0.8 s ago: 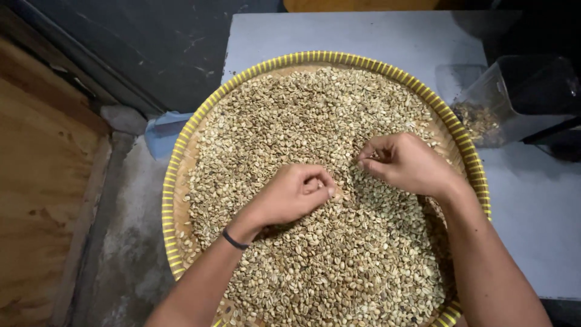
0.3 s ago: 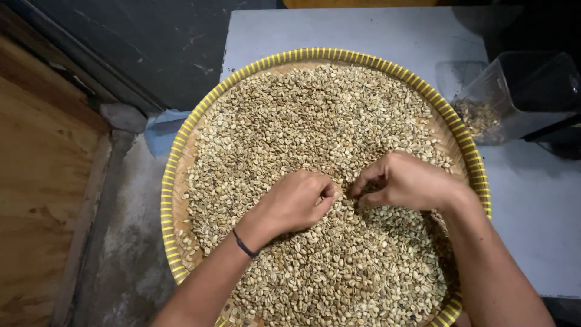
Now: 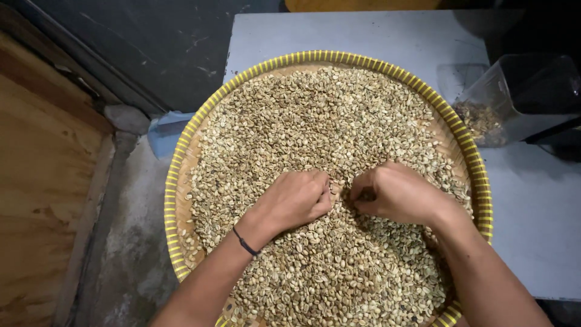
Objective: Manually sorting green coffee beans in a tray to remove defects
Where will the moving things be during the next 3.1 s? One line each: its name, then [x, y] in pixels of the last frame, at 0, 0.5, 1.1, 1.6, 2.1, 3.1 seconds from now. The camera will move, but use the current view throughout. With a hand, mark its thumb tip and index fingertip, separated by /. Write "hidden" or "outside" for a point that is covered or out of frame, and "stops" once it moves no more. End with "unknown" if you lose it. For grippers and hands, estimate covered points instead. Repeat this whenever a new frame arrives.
left hand: [326, 198]/[318, 198] [299, 147]/[309, 163] [315, 203]/[325, 198] [306, 196]/[314, 197] [318, 203]/[318, 203] [320, 191]/[312, 197]
right hand: [360, 209]/[349, 200] [362, 175]/[352, 185] [355, 184]/[346, 184] [339, 196]/[331, 192] [341, 203]/[339, 200] [349, 203]/[345, 205]

